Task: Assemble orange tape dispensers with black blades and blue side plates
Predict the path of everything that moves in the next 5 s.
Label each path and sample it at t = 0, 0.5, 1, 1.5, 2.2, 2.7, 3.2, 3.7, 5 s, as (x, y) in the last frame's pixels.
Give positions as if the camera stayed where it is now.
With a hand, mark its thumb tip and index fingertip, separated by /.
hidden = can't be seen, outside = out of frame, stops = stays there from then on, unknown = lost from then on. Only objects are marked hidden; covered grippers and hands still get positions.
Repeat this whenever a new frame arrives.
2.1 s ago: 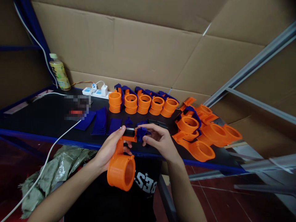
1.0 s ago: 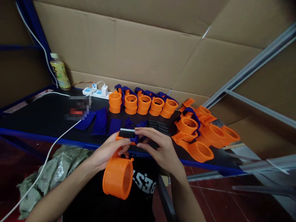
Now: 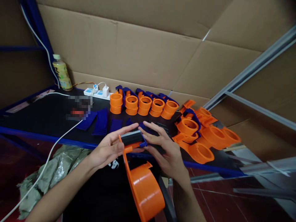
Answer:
orange tape dispenser body: (141, 182) (134, 163) (129, 158) (127, 175) (134, 142) (138, 145) (139, 146) (140, 148) (136, 146)
small blue end cap: (143, 144) hidden hidden hidden (115, 127) (119, 131) (119, 132) (122, 133) (122, 142)
blue side plate: (116, 126) (116, 126) (116, 126) (116, 127) (140, 115) (140, 131) (140, 133) (142, 135) (141, 139)
left hand: (126, 139)/(137, 126) (131, 139)/(129, 125) (124, 130)/(137, 132) (129, 133)/(155, 156) (119, 124)/(123, 120) (125, 130)/(123, 122) (127, 131)/(125, 126) (128, 134)/(125, 127) (135, 142)/(125, 125)
right hand: (148, 143)/(142, 136) (134, 163)/(134, 160) (153, 127)/(142, 141) (119, 121)/(123, 121) (142, 110)/(140, 107) (138, 139)/(134, 127) (138, 141)/(135, 130) (140, 141)/(137, 132) (143, 146)/(141, 130)

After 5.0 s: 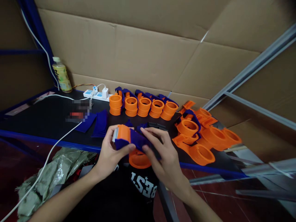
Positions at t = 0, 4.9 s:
orange tape dispenser body: (135, 148) (192, 124)
left hand: (134, 144)/(124, 127) (142, 153)/(147, 155)
right hand: (142, 148)/(140, 132) (189, 121)/(199, 125)

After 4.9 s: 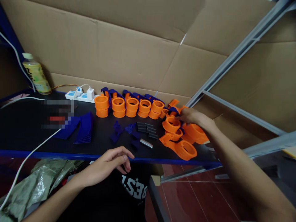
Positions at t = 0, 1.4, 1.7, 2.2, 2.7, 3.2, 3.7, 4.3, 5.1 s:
orange tape dispenser body: (173, 123) (167, 133) stops
orange tape dispenser body: (194, 131) hidden (189, 122) (164, 118) (114, 164) (116, 166) (117, 174) (116, 173) (115, 171)
serrated metal blade: (146, 143) (146, 143) (146, 143) (146, 143) (144, 141) (144, 142) (131, 142) (126, 141) (125, 138)
left hand: (128, 156)/(134, 157) (129, 156)/(134, 158) (129, 155)/(134, 157) (123, 151)/(125, 129) (113, 133)/(117, 134) (119, 137)/(121, 139) (125, 143)/(128, 143) (125, 145)/(127, 144) (120, 138)/(123, 142)

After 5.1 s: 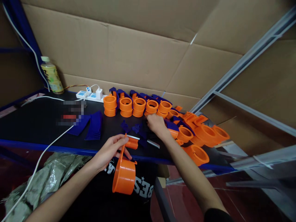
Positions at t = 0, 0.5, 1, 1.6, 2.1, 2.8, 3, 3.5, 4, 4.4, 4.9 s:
orange tape dispenser body: (124, 168) (128, 160) (129, 163) (117, 160) (116, 160) (121, 157) (122, 155) (119, 160) (119, 164) (120, 168) (113, 168)
serrated metal blade: (133, 137) (128, 130) (126, 131) (116, 127) (116, 126) (118, 126) (118, 125) (119, 128) (123, 131) stops
black blade holder: (148, 123) (141, 126) (128, 135) (118, 131) (117, 130) (119, 130) (118, 129) (119, 132) (124, 135) (125, 137) (122, 134)
small blue end cap: hidden hidden hidden hidden hidden hidden hidden (145, 142) (144, 142) (133, 133) (132, 136)
left hand: (129, 137)/(131, 141) (125, 132)/(127, 133) (128, 136)/(129, 133) (116, 127)/(120, 135) (114, 125)/(120, 134) (116, 127)/(119, 128) (116, 126)/(120, 127) (117, 126)/(124, 130) (122, 129)/(126, 133) (123, 131)/(125, 134) (120, 128)/(128, 134)
right hand: (150, 120)/(148, 120) (140, 127)/(140, 121) (135, 138)/(130, 133) (137, 131)/(129, 126) (129, 125)/(125, 124) (130, 128)/(128, 128) (132, 126)/(130, 125) (148, 149)/(145, 145) (145, 143)/(143, 143) (133, 137)/(129, 129) (131, 141)/(127, 129)

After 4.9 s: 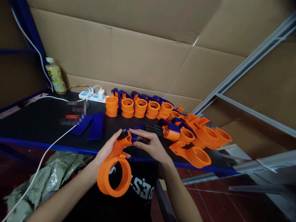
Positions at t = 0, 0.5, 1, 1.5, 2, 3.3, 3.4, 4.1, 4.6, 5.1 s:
orange tape dispenser body: (115, 168) (120, 169) (119, 171) (135, 171) (132, 156) (116, 172) (116, 169) (117, 162) (121, 145) (127, 149)
serrated metal blade: (126, 133) (127, 133) (122, 133) (125, 129) hidden (122, 134) (124, 132) (116, 126) (113, 128) (110, 130)
small blue end cap: (134, 137) (133, 137) (130, 139) (136, 135) (130, 132) (115, 146) (118, 143) (110, 136) (108, 129) (116, 136)
blue side plate: hidden hidden hidden hidden (97, 125) (97, 125) (97, 125) (99, 121) (133, 128) (131, 136)
left hand: (122, 128)/(130, 135) (125, 132)/(127, 136) (128, 141)/(126, 136) (124, 140)/(128, 127) (128, 140)/(126, 126) (112, 139)/(126, 134) (117, 137)/(127, 135) (108, 128)/(123, 128) (110, 126)/(110, 119) (121, 136)/(115, 125)
right hand: (133, 142)/(129, 129) (133, 142)/(131, 133) (132, 144)/(129, 133) (137, 141)/(131, 131) (138, 158)/(135, 151) (104, 114)/(110, 113) (97, 115)/(107, 109) (104, 112)/(105, 108) (138, 128)/(136, 126) (140, 142)/(134, 139)

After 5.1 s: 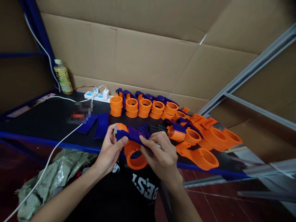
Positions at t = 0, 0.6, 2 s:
orange tape dispenser body: (132, 149) (133, 149) (127, 145)
serrated metal blade: (116, 129) (116, 132) (117, 140)
small blue end cap: (121, 135) (122, 139) (119, 154)
blue side plate: (136, 135) (138, 136) (140, 150)
left hand: (127, 135)/(120, 125) (131, 141)/(122, 126) (134, 164)/(128, 130)

